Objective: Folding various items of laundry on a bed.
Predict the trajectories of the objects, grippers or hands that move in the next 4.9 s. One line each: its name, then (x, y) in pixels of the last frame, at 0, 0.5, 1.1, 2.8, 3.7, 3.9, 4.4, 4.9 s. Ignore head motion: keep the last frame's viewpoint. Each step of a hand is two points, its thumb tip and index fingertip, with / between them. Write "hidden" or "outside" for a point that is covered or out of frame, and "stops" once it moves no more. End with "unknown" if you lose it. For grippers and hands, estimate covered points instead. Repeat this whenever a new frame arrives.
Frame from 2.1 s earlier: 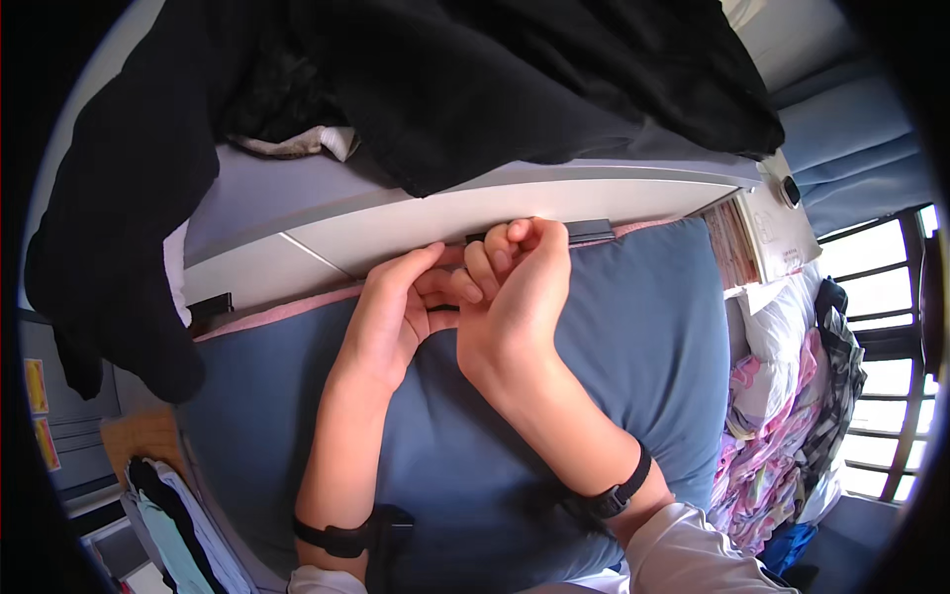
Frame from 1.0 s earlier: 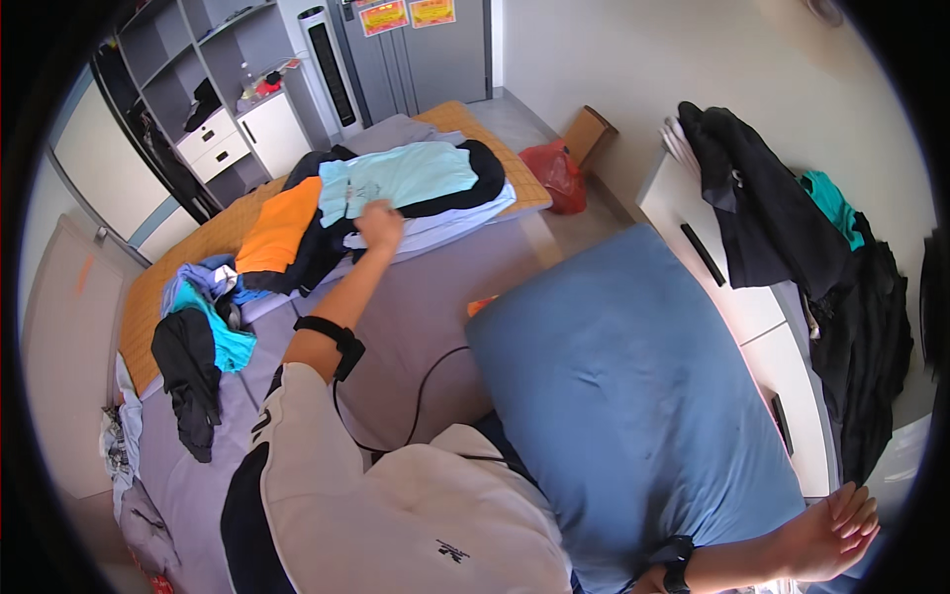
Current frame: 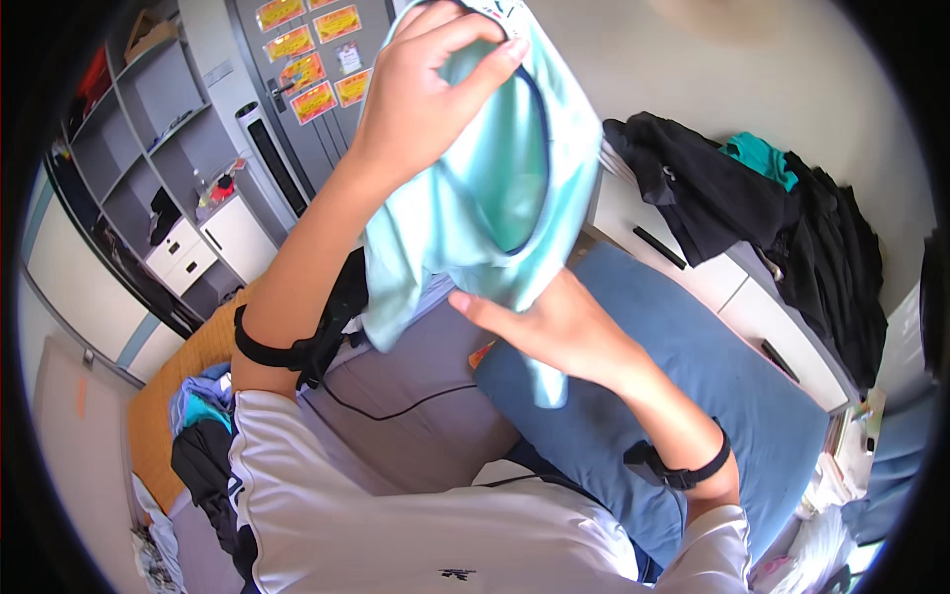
mint green t-shirt: (482, 186) (609, 249) (731, 443) (705, 404) (656, 456) (645, 476) (648, 472) (720, 410)
left hand: (512, 55)/(497, 45) (410, 129)/(484, 117) (397, 61)/(408, 75) (687, 235)/(689, 257) (487, 367)/(507, 372) (495, 392)/(522, 404) (447, 460)/(488, 369) (601, 268)/(627, 239)
right hand: (473, 304)/(490, 241) (796, 253)/(791, 256) unknown

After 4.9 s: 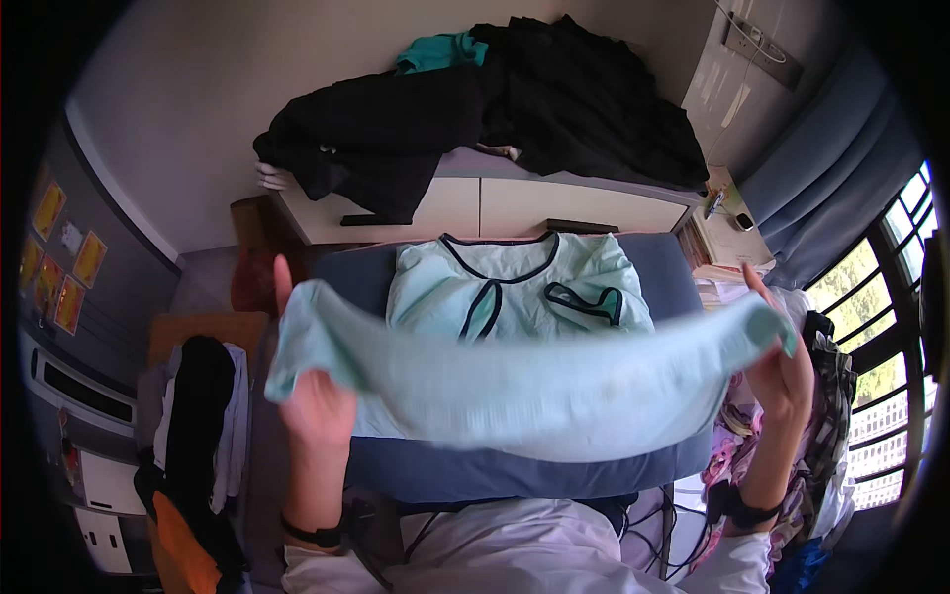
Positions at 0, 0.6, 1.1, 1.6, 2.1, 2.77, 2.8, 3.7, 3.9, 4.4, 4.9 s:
mint green t-shirt: (527, 364) (519, 313) (531, 334) (595, 307) (615, 345) (627, 317) (624, 313) (346, 82) stops
left hand: (272, 338)/(283, 275) (397, 379)/(359, 347) (394, 370)/(387, 360) (567, 235)/(539, 190) (535, 281)/(522, 278) (619, 279)/(609, 256) (620, 273)/(608, 247) (278, 158)/(285, 153) (240, 329)/(239, 321) (185, 496)/(191, 505) (184, 489)/(192, 501)
right hand: (777, 300)/(753, 268) (615, 396)/(615, 361) (626, 424)/(638, 392) (565, 436)/(588, 365) (673, 413)/(682, 407) (679, 378)/(709, 361) (671, 377)/(705, 358) (693, 360)/(707, 353) (689, 343)/(712, 331) (628, 310)/(632, 299) (610, 321)/(611, 304)

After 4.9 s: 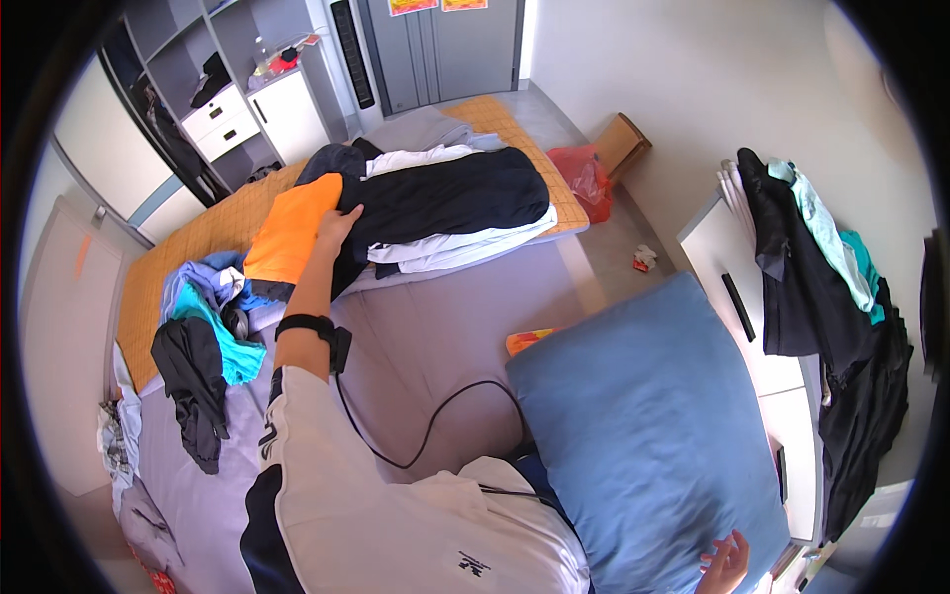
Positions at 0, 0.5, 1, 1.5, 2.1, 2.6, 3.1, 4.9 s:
black trousers: (445, 198) (452, 198) (534, 188) (463, 238) (649, 525) (648, 527) (634, 557) (687, 528)
left hand: (361, 207)/(350, 218) (369, 202)/(365, 204) (536, 128)/(542, 137) (387, 262)/(374, 228) (661, 583)/(718, 559) (590, 406)/(607, 382) (402, 363)/(429, 342) (637, 320)/(635, 298)
right hand: (730, 542)/(737, 533) (719, 538)/(724, 529) (571, 282)/(652, 204) (551, 211)/(542, 204) (784, 593)/(774, 573) outside outside (825, 579)/(855, 549)

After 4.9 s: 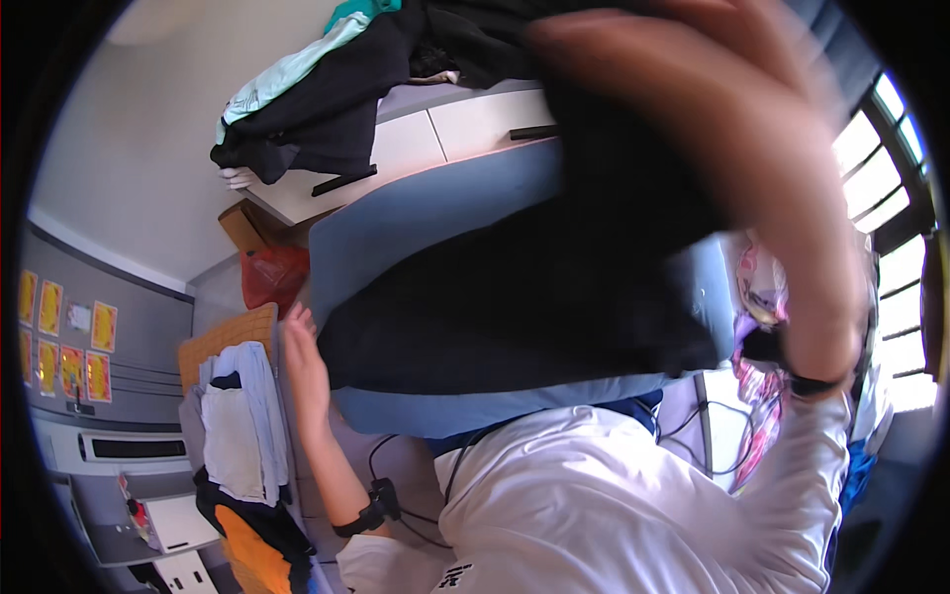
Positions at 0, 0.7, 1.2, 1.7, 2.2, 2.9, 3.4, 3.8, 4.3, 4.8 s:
black trousers: (549, 290) (468, 324) (360, 141) (328, 61) stops
white long-sleeved shirt: (230, 438) (230, 438) (230, 438) (230, 438) (230, 438) (230, 438) (230, 438) (230, 438) (237, 420) (155, 328)
blue pillow: (505, 275) (505, 275) (505, 275) (505, 275) (507, 269) (502, 269) (476, 268) (497, 276) (530, 275) (530, 275)
left hand: (307, 315)/(306, 299) (359, 378)/(341, 339) (201, 169)/(220, 161) (267, 233)/(265, 235) (336, 304)/(349, 317) (329, 300)/(338, 306) (322, 274)/(334, 275) (259, 435)/(257, 439) (232, 461)/(237, 469) (68, 295)/(63, 290)
right hand: (645, 98)/(598, 30) (578, 265)/(604, 244) outside (654, 119)/(652, 108) (724, 223)/(693, 238) (755, 277)/(742, 273) (746, 241)/(753, 238) (748, 224)/(758, 219) (759, 195)/(766, 183) (215, 390)/(237, 287)

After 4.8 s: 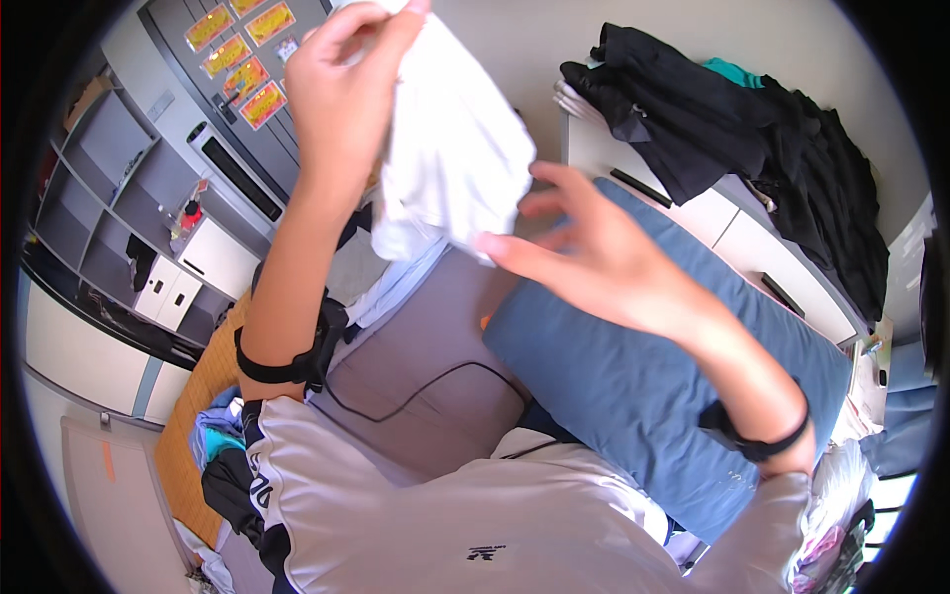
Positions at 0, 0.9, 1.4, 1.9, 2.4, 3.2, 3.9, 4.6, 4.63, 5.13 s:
white long-sleeved shirt: (445, 141) (600, 214) (772, 302) (712, 346) (720, 388) (728, 363) (740, 359) (732, 390) (732, 389) (709, 404)
left hand: (419, 25)/(395, 16) (288, 22)/outside unknown
right hand: (505, 249)/(551, 192) (887, 225)/(857, 198) unknown

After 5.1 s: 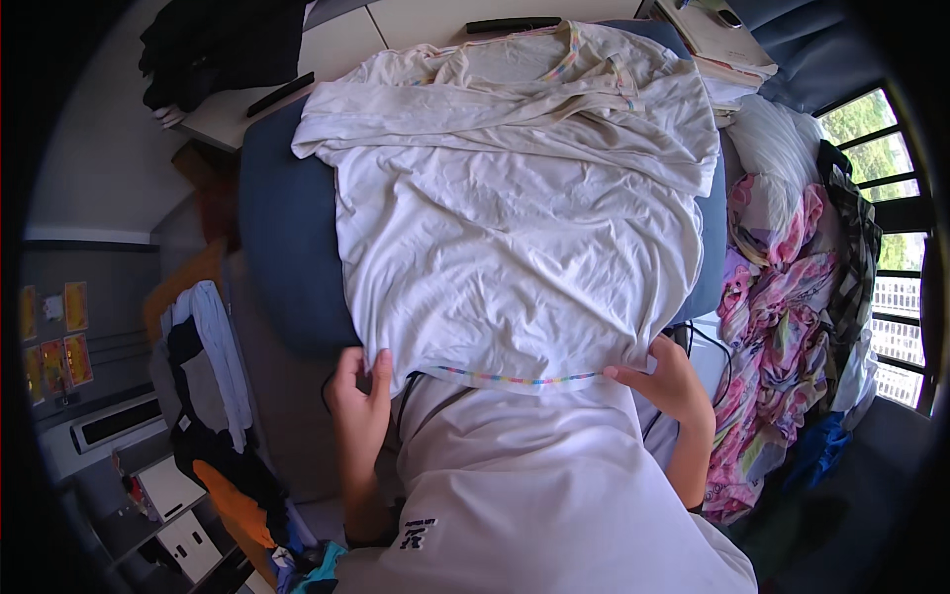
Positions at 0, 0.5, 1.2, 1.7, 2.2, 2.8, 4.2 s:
white long-sleeved shirt: (517, 208) (524, 355) (533, 211) (527, 177) (655, 180) (647, 155) (630, 157)
left hand: (385, 355)/(369, 354) (284, 504)/(259, 465) (202, 178)/(227, 129) (339, 181)/(317, 166) (708, 39)/(656, 28) (599, 270)/(609, 245) (562, 120)/(563, 120)
right hand: (631, 354)/(640, 342) (744, 502)/(779, 426) (845, 178)/(819, 138) (606, 267)/(630, 197) (645, 306)/(728, 233) (703, 278)/(715, 241) (680, 194)/(715, 161)

